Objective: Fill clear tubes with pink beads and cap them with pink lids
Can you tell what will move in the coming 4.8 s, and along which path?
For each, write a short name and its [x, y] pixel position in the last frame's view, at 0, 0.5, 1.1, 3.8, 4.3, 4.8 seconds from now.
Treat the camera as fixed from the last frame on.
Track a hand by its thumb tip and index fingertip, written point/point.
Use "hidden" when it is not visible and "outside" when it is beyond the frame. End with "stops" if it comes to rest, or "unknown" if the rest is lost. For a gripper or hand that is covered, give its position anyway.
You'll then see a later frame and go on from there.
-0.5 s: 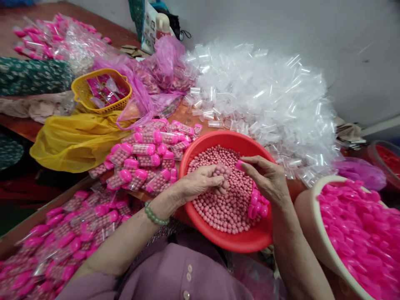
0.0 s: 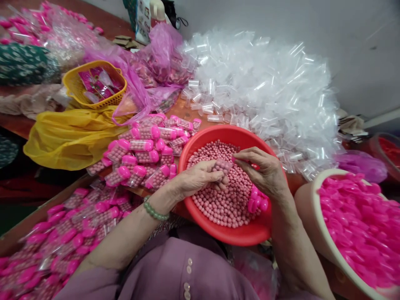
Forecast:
pink plastic lid: [235, 158] [231, 152] [221, 154] hidden hidden hidden
left hand: [231, 175]/[227, 174] [215, 149]/[228, 169] [231, 170]/[224, 173] [205, 110]/[207, 104] [204, 106]/[207, 107] [231, 108]/[231, 112]
right hand: [235, 161]/[231, 158] [232, 151]/[231, 146] [225, 155]/[222, 153] [212, 122]/[213, 122] [222, 106]/[222, 97] [249, 135]/[254, 123]

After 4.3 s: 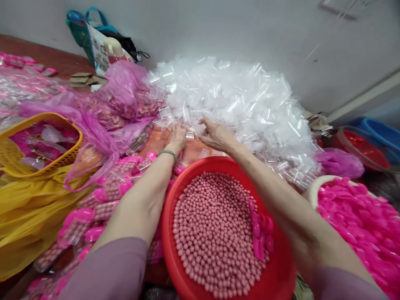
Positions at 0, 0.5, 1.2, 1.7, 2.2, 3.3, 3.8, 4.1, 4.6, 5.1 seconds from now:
clear plastic tube: hidden [210, 137] [228, 179] [221, 188] [213, 193] [211, 201] [203, 206] [206, 206] [211, 206] [217, 206]
clear plastic tube: hidden [242, 165] [247, 180] [238, 189] [229, 201] hidden hidden hidden hidden [231, 210]
clear plastic tube: hidden [243, 160] [246, 173] [238, 183] hidden [227, 184] stops
left hand: [182, 135]/[185, 134] [209, 141]/[210, 144] [235, 187]/[233, 180] [215, 190]/[219, 185] [209, 198]/[216, 192] [200, 206]/[211, 208] [195, 203]/[194, 207] [200, 200]/[200, 207] [198, 225]/[199, 226] [225, 221]/[220, 212]
right hand: [200, 138]/[197, 128] [234, 175]/[236, 156] [238, 184]/[244, 173] [233, 190]/[233, 185] [225, 209]/[223, 204] [224, 208]/[224, 208] [218, 209]/[218, 207] [218, 207]/[217, 208] [227, 232]/[217, 229] [233, 223]/[225, 206]

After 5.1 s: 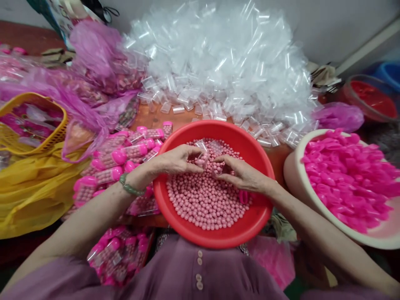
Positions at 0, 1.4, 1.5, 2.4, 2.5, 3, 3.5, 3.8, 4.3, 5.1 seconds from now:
clear plastic tube: [200, 162] [192, 142] [190, 139] [190, 149] [191, 147] [188, 143] [191, 143] [195, 149] [199, 151] [188, 145]
clear plastic tube: [217, 167] hidden hidden hidden hidden [198, 174] [198, 174] hidden hidden hidden
pink plastic lid: hidden hidden hidden hidden hidden hidden hidden [242, 177] [231, 156] [205, 151]
left hand: [206, 173]/[204, 167] [202, 148]/[202, 145] [201, 146]/[202, 144] [205, 165]/[202, 156] [203, 158]/[201, 152] [200, 147]/[199, 142] [200, 154]/[201, 141] [197, 167]/[207, 144] [200, 167]/[209, 146] [204, 155]/[198, 141]
right hand: [217, 176]/[211, 164] [217, 149]/[214, 150] [215, 141]/[210, 140] [193, 150]/[209, 148] [194, 150]/[208, 146] [209, 137]/[217, 136] [235, 182]/[238, 175] [239, 179]/[238, 175] [241, 139]/[245, 135] [204, 155]/[207, 144]

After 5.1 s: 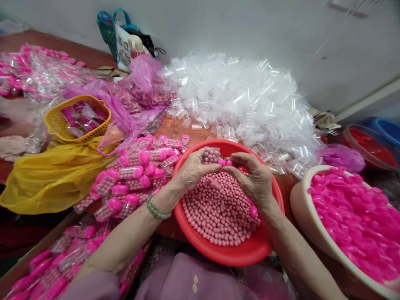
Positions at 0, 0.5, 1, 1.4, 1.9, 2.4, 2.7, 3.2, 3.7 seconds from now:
clear plastic tube: [212, 156] [209, 158] [210, 162] [215, 163] [212, 162] [209, 160] [209, 162] [207, 162] [224, 149]
pink plastic lid: [226, 163] [222, 166] [236, 152] [224, 145] [214, 149] [211, 151] [210, 152] [210, 154] [231, 138]
left hand: [227, 165]/[220, 154] [220, 167]/[216, 156] [203, 140]/[220, 154] [219, 165]/[223, 162] [223, 168]/[222, 168] [220, 163]/[217, 168] [217, 160]/[215, 167] [216, 162]/[215, 168] [196, 136]/[218, 158]
right hand: [225, 167]/[229, 158] [219, 171]/[216, 166] [236, 151]/[236, 147] [224, 147]/[225, 140] [214, 151]/[215, 146] [212, 154]/[212, 148] [203, 173]/[206, 145] [204, 170]/[205, 148] [211, 157]/[223, 133]

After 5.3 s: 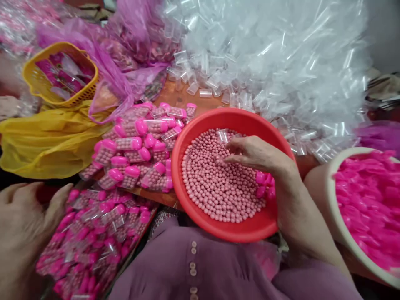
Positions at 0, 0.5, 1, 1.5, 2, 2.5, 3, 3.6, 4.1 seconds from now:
clear plastic tube: [223, 158] [225, 148] [219, 146] [221, 139] [218, 140] [208, 132] [216, 142] [213, 138] [209, 132]
pink plastic lid: hidden hidden hidden hidden hidden hidden hidden [253, 165] [230, 128]
right hand: [224, 158]/[230, 157] [222, 152]/[218, 143] [222, 154]/[214, 142] [228, 146]/[227, 142] [220, 151]/[220, 141] [254, 146]/[249, 140] [256, 163]/[255, 160] [245, 163]/[250, 162] [244, 119]/[251, 117]

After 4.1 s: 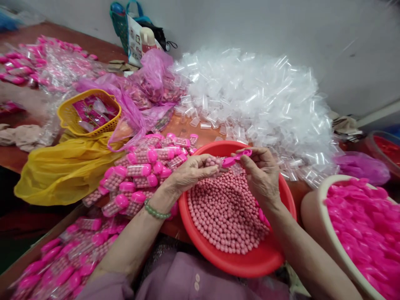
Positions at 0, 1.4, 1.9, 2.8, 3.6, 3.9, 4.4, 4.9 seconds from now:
pink plastic lid: [231, 160] [225, 155] [232, 156] [230, 153] [230, 154] [229, 154] [221, 161] [224, 167]
left hand: [221, 170]/[218, 168] [223, 173]/[225, 171] [223, 171]/[224, 169] [225, 170]/[223, 170] [228, 174]/[227, 170] [228, 174]/[228, 169] [226, 173]/[224, 172] [224, 175]/[223, 176]
right hand: [242, 154]/[247, 152] [225, 155]/[223, 151] [232, 157]/[230, 153] [230, 154]/[229, 149] [231, 155]/[230, 149] [230, 155]/[229, 149] [225, 161]/[221, 157] [227, 167]/[220, 165]

